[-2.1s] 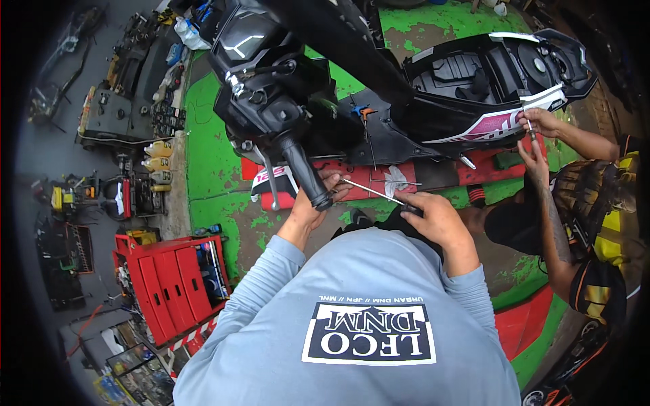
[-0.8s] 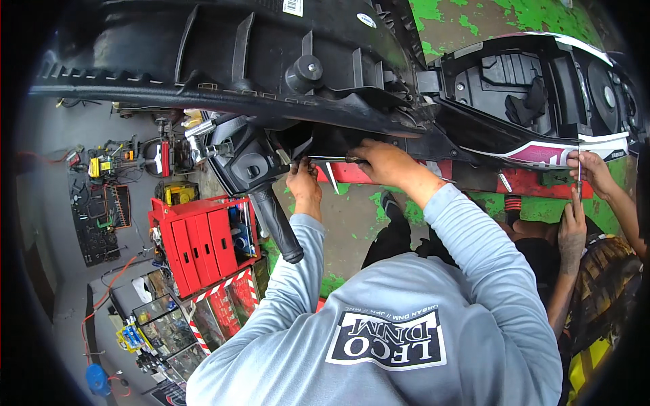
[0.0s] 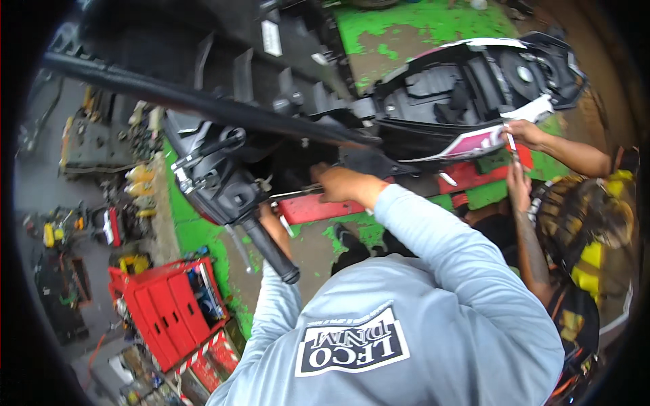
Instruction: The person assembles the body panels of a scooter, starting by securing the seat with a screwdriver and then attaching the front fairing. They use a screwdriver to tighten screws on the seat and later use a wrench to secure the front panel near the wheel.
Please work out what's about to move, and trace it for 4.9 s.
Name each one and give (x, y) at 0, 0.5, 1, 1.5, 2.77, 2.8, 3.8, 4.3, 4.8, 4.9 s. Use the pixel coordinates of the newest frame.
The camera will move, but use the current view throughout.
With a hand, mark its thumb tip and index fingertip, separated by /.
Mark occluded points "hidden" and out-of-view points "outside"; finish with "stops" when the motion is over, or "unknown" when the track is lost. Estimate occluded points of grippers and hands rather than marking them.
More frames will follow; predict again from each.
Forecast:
long screwdriver with dark handle: (300, 192) (293, 194) (298, 185) (293, 186) (296, 179) (296, 179) (295, 187) (294, 187) (297, 184) (304, 186)
left hand: (265, 201)/(263, 199) (257, 202)/(260, 202) (257, 200)/(261, 202) (258, 200)/(262, 203) (259, 200)/(261, 204) (259, 199)/(261, 204) (259, 203)/(261, 206) (258, 201)/(260, 204) (265, 204)/(272, 201) (273, 207)/(284, 203)
right hand: (322, 197)/(315, 175) (310, 188)/(314, 176) (313, 182)/(316, 171) (311, 173)/(319, 170) (310, 170)/(317, 161) (310, 170)/(317, 160) (310, 174)/(319, 180) (308, 177)/(317, 180) (312, 181)/(322, 174) (324, 181)/(330, 180)

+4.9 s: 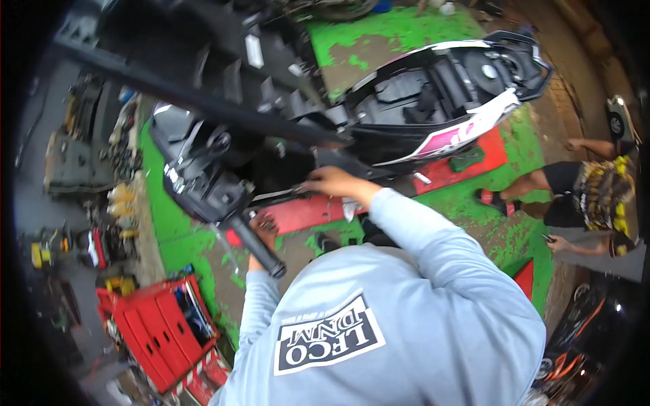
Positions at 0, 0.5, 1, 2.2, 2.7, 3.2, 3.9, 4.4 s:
long screwdriver with dark handle: (284, 193) (395, 190) (280, 122) (486, 114) (468, 130) (371, 180) (339, 188) (328, 184)
black hinged scooter seat: (208, 66) (208, 66) (292, 75) (433, 78) stops
small metal screw: hidden hidden hidden hidden (355, 175) (327, 166) (297, 171) (279, 173)
left hand: (255, 216)/(266, 212) (286, 205)/(298, 199) (286, 215)/(300, 208) (377, 192)/(377, 187) (355, 174)/(362, 179) (323, 169)/(328, 167) (287, 166)/(295, 166) (270, 169)/(277, 167)
right hand: (304, 187)/(309, 186) (371, 204)/(377, 201) (290, 131)/(306, 102) (474, 114)/(474, 125) (459, 139)/(464, 140) (397, 193)/(387, 174) (366, 197)/(354, 183) (354, 188)/(342, 188)

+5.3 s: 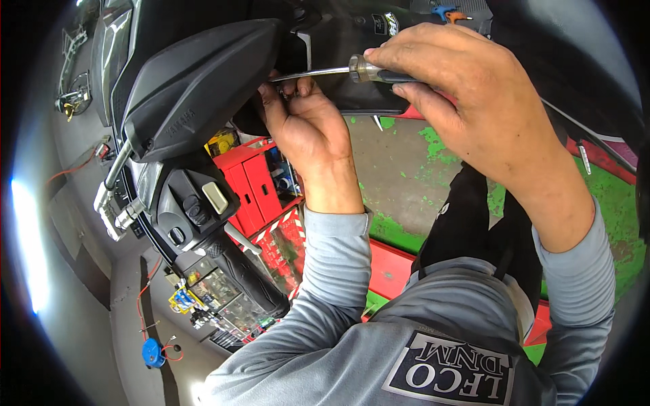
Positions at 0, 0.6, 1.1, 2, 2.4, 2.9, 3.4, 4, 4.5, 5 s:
long screwdriver with dark handle: (340, 70) (320, 76) (372, 47) (368, 49) (341, 48) (366, 33) (357, 44) (385, 23) (385, 11) (374, 13)
left hand: (254, 88)/(261, 75) (284, 88)/(274, 85) (326, 60)/(325, 60) (317, 56)/(315, 56) (313, 59)/(311, 57) (311, 59)/(310, 57) (305, 60)/(308, 67) (353, 81)/(353, 79) (378, 120)/(384, 113) (370, 120)/(382, 108)
right hand: (416, 87)/(386, 55) (359, 64)/(359, 35) (401, 25)/(423, 14) (403, 31)/outside (399, 43)/outside outside/(435, 29) (409, 18)/(423, 1) outside/(431, 21) outside outside

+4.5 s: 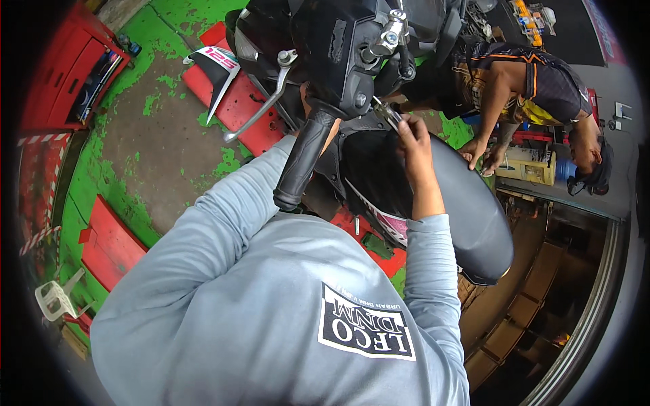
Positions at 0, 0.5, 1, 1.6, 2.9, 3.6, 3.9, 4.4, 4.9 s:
long screwdriver with dark handle: (387, 113) (388, 112) (389, 116) (320, 174) (208, 190) (214, 196) (223, 187) (267, 180) (291, 164)
left hand: (299, 125)/(303, 125) (299, 122)/(307, 122) (315, 104)/(327, 106) (324, 167)/(325, 179) (209, 184)/(206, 189) (216, 191)/(212, 194) (224, 186)/(219, 191) (275, 178)/(269, 171) (293, 157)/(289, 163)
right hand: (401, 121)/(399, 121) (401, 116)/(397, 117) (403, 109)/(397, 126) (331, 205)/(334, 193) (381, 171)/(373, 169) (381, 172)/(374, 170) (383, 173)/(376, 169) (377, 167)/(363, 165) (378, 188)/(374, 174)

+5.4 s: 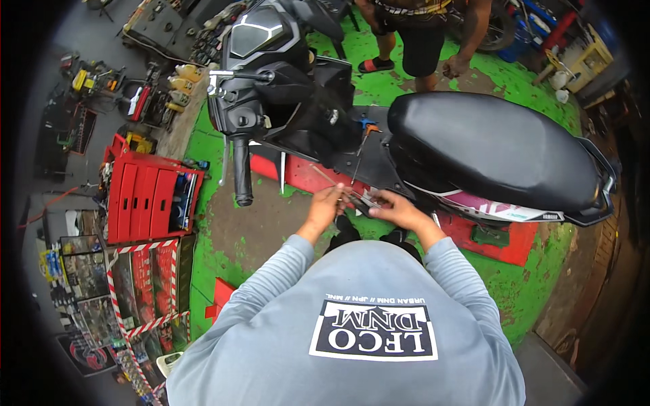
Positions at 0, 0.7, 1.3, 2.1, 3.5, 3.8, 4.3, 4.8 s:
long screwdriver with dark handle: (342, 189) (399, 214) (364, 217) (294, 213) (319, 188) stops
white and black 125 fairing panel: (270, 157) (270, 157) (270, 157) (270, 157) (269, 152) (260, 157) (268, 160) (283, 155)
left hand: (340, 184)/(350, 191) (332, 196)/(338, 192) (287, 222)/(290, 217) (252, 201)/(255, 199) (290, 170)/(272, 163) (288, 181)/(272, 173) (290, 186)/(267, 172) (258, 152)/(246, 142)
right hand: (372, 211)/(371, 194) (411, 235)/(416, 225) (375, 232)/(383, 221) (295, 220)/(304, 221) (315, 180)/(319, 171) (297, 174)/(302, 164) (293, 172)/(296, 164) (314, 170)/(321, 164)

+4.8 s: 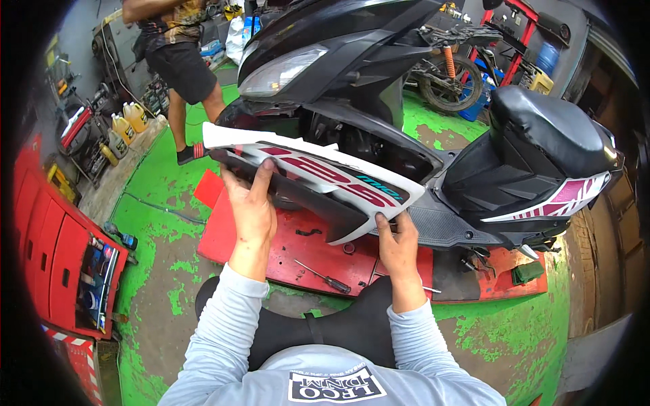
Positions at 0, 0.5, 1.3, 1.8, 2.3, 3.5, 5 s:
white and black 125 fairing panel: (320, 183) (348, 165) (337, 148) (347, 153) (347, 159) stops
left hand: (268, 161)/(237, 143) (288, 141)/(262, 129) (287, 127)/(264, 117) (243, 102)/(249, 92) (253, 132)/(246, 121) (353, 234)/(347, 218) (356, 221)/(352, 211)
right hand: (377, 216)/(386, 206) (409, 185)/(437, 175) (404, 172)/(433, 143) (406, 172)/(442, 149) (414, 168)/(443, 153) (397, 176)/(428, 148) (402, 180)/(420, 155)

